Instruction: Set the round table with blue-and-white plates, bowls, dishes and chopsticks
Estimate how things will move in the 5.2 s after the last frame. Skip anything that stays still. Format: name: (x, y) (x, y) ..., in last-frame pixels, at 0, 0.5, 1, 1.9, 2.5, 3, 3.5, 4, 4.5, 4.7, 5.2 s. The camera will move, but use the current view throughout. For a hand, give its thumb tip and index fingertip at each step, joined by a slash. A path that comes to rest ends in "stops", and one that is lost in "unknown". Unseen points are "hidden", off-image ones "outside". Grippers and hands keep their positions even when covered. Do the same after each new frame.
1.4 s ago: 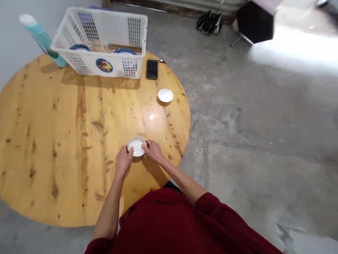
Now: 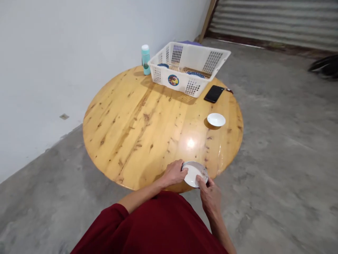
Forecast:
stack of small white dishes: (194, 174) (185, 185) (239, 191) (268, 141) (234, 115) (221, 115) (220, 116) (218, 115) stops
left hand: (187, 168)/(186, 169) (178, 177)/(178, 179) (230, 183)/(227, 185) (261, 139)/(258, 144) (228, 117)/(225, 117) (219, 117)/(217, 118) (216, 117)/(212, 117) (215, 117)/(211, 116) (215, 117)/(210, 116) (215, 116)/(209, 117) (212, 114)/(212, 118)
right hand: (198, 175)/(197, 176) (192, 187)/(188, 187) (251, 196)/(241, 195) (278, 141)/(269, 145) (243, 112)/(237, 117) (228, 111)/(222, 113) (225, 112)/(218, 112) (224, 112)/(217, 112) (223, 111)/(216, 111) (223, 111)/(217, 111) (220, 114)/(219, 117)

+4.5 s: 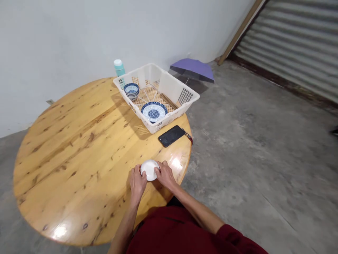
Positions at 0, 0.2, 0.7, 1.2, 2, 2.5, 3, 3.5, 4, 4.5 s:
stack of small white dishes: (150, 170) (150, 170) (149, 171) (166, 170) (188, 180) (221, 158) (229, 136) (202, 95) (158, 84) (149, 86)
left hand: (142, 172)/(142, 167) (143, 171)/(141, 168) (143, 168)/(145, 170) (162, 165)/(160, 168) (184, 175)/(182, 180) (216, 151)/(216, 158) unknown
right hand: (156, 168)/(155, 163) (156, 168)/(156, 163) (155, 168)/(154, 171) (170, 166)/(169, 167) (193, 179)/(192, 181) (223, 156)/(220, 160) (234, 130)/(228, 136) (206, 92)/(202, 98) (160, 83)/(160, 84) (148, 83)/(148, 84)

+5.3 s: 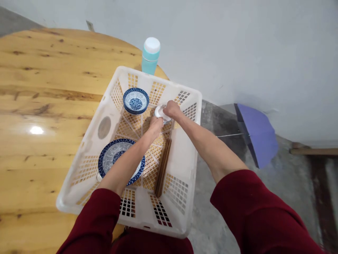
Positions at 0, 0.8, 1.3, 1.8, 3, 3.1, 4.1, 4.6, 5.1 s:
right hand: (162, 109)/(165, 107) (162, 109)/(166, 107) (163, 110)/(166, 108) (177, 114)/(177, 103) outside outside outside outside outside

